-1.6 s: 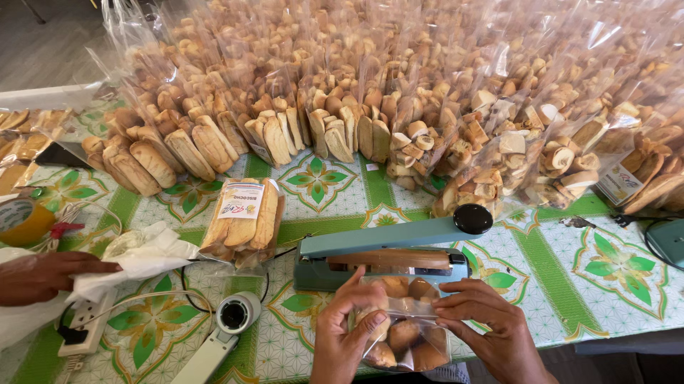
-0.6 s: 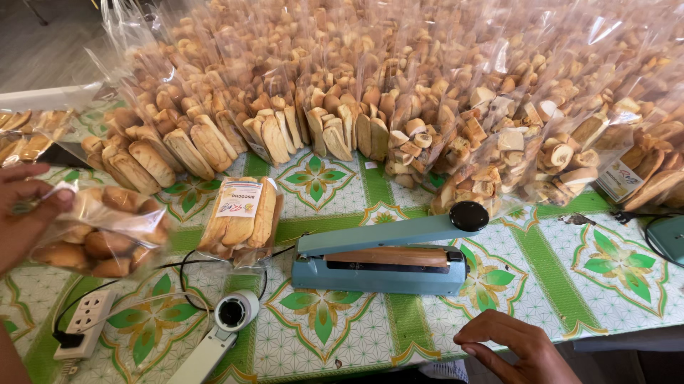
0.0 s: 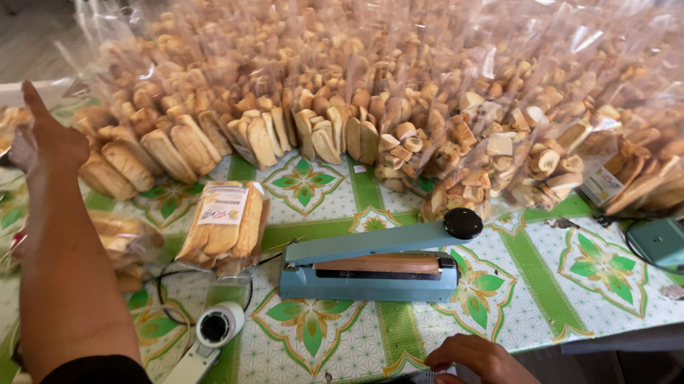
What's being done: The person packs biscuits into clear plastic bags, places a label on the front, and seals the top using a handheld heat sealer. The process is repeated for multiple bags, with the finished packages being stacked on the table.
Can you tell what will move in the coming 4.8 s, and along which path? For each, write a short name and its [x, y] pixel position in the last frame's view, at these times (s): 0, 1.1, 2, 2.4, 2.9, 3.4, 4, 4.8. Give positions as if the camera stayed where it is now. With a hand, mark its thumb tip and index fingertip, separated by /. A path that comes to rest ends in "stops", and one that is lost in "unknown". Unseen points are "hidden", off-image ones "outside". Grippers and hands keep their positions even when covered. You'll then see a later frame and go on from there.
clear bag of biscuits: [115, 162] [357, 326] [379, 330] [383, 341] [385, 338] [382, 346] [379, 339] [373, 347]
left hand: [75, 136]/[17, 86] [292, 242]/[308, 241] [332, 303]/[350, 298] [336, 296]/[351, 296] [340, 304]/[339, 310] [361, 344]/[357, 332] [357, 321]/[363, 313] [341, 318]/[361, 328]
right hand: [440, 379]/[436, 363] [382, 383]/[360, 313] [402, 266]/[380, 264] [411, 275]/[398, 280] [409, 291]/[416, 299] [424, 344]/[395, 305] [399, 312]/[384, 311] [407, 324]/[388, 320]

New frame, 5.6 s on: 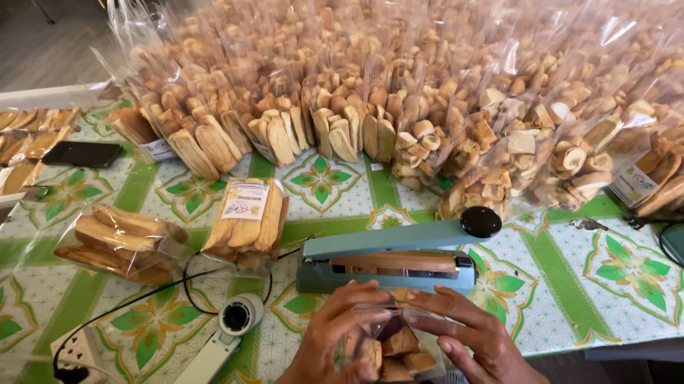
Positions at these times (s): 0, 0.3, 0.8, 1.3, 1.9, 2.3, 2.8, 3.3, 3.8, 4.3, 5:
clear bag of biscuits: [391, 343] [397, 348] [395, 339] [397, 337] [398, 334] [398, 341] [402, 362] [425, 349] [421, 321] [427, 326] [417, 324]
left hand: [371, 346]/[379, 325] [379, 334]/[364, 342] [377, 311]/[391, 317] [391, 323]/[393, 318] [385, 318]/[356, 296] [383, 327]/[371, 317] [339, 329]/[379, 290] [377, 326]/[412, 329] [370, 311]/[408, 307] [372, 315]/[407, 309] [364, 311]/[407, 305]
right hand: [438, 340]/[413, 319] [430, 344]/[417, 334] [419, 323]/[412, 312] [416, 327]/[430, 319] [412, 325]/[437, 291] [415, 344]/[408, 330] [439, 380]/[428, 359] [433, 289]/[432, 283] [426, 260]/[415, 250] [457, 194]/[436, 216] [398, 245]/[398, 250]

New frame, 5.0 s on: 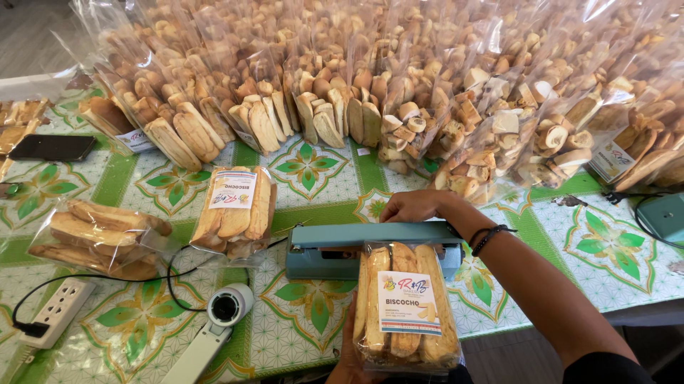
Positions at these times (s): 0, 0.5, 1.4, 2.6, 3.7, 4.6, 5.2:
clear bag of biscuits: [406, 304] [406, 302] [407, 302] [407, 300] [406, 301] [401, 322] [378, 324]
left hand: [353, 294]/[395, 286] [352, 291]/[399, 284] [349, 292]/[397, 291] [349, 292]/[399, 293] [349, 291]/[399, 288] [341, 317]/[367, 294] [370, 308]/[368, 302]
right hand: [385, 227]/[385, 233] [383, 226]/[382, 229] [383, 224]/[395, 231] [382, 225]/[393, 228] [381, 225]/[393, 228] [402, 266]/[396, 237] [385, 316]/[378, 304]

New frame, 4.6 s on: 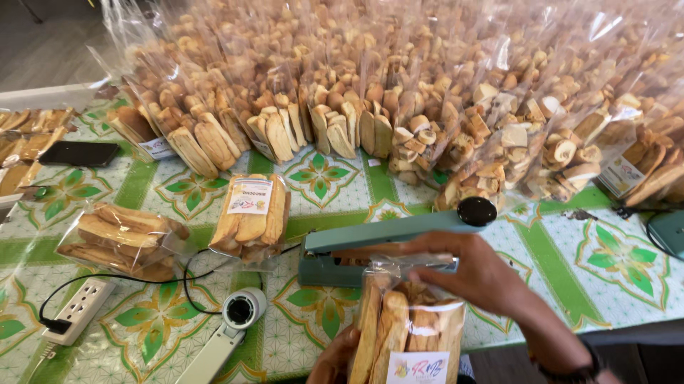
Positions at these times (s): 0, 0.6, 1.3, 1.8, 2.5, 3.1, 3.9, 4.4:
clear bag of biscuits: [411, 331] [388, 332] [391, 327] [231, 333] outside [42, 223] stops
clear bag of biscuits: [278, 126] [278, 126] [278, 126] [278, 126] [278, 126] [278, 126] [256, 161] [379, 290]
left hand: [351, 326]/[376, 305] [381, 316]/[379, 310] [353, 307]/[350, 296] [184, 297]/[190, 283] [35, 276]/[4, 264] [175, 132]/[165, 96] [220, 34]/[213, 37] [423, 320]/[423, 311]
right hand: [414, 275]/[407, 247] [395, 324]/[389, 312] [423, 328]/[434, 324] [458, 334]/[458, 336] [398, 358]/[400, 354] [386, 360]/[390, 361] [382, 355]/[398, 276] [393, 362]/[421, 284]

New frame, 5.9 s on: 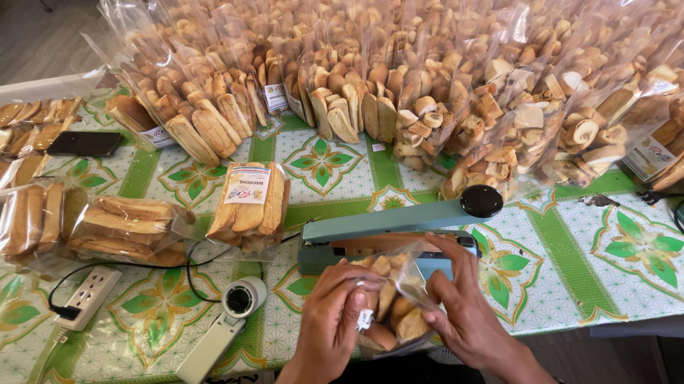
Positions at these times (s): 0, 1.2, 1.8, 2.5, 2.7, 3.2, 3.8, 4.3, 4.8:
clear bag of biscuits: [390, 304] [389, 348] [387, 323] [393, 314] [396, 317] [392, 310] [392, 317] [426, 338] [424, 327]
left hand: [363, 289]/[376, 290] [350, 328]/[374, 321] [358, 302]/[379, 309] [368, 300]/[378, 302] [381, 313]/[386, 306] [376, 307]/[366, 301] [379, 308]/[358, 296] [346, 301]/[386, 277] [371, 309]/[406, 314]
right hand: [420, 310]/[435, 295] [432, 350]/[417, 337] [397, 331]/[390, 317] [412, 319]/[402, 304] [409, 315]/[401, 300] [406, 307]/[444, 289] [399, 324]/[393, 306] [427, 285]/[424, 282] [422, 261]/[420, 243]

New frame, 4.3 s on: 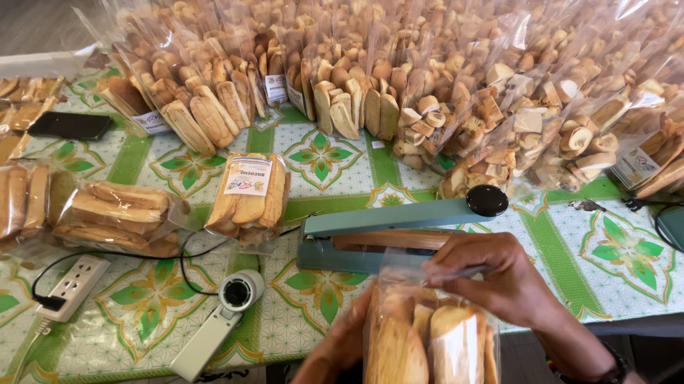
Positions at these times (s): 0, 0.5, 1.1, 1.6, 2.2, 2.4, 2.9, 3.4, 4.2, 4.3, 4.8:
clear bag of biscuits: [430, 336] [423, 325] [423, 304] [421, 303] [409, 301] stops
left hand: [356, 297]/[394, 274] [372, 305]/[406, 312] [371, 280]/[404, 282] [367, 279]/[401, 282] [362, 278]/[398, 283] stops
right hand: [440, 283]/[437, 280] [428, 260]/[426, 242] [441, 238]/[426, 227] [453, 167]/[444, 182] [399, 222]/[397, 224] [398, 218]/[395, 219] [396, 220]/[395, 224] [395, 219]/[394, 225] [397, 214]/[397, 212] stops

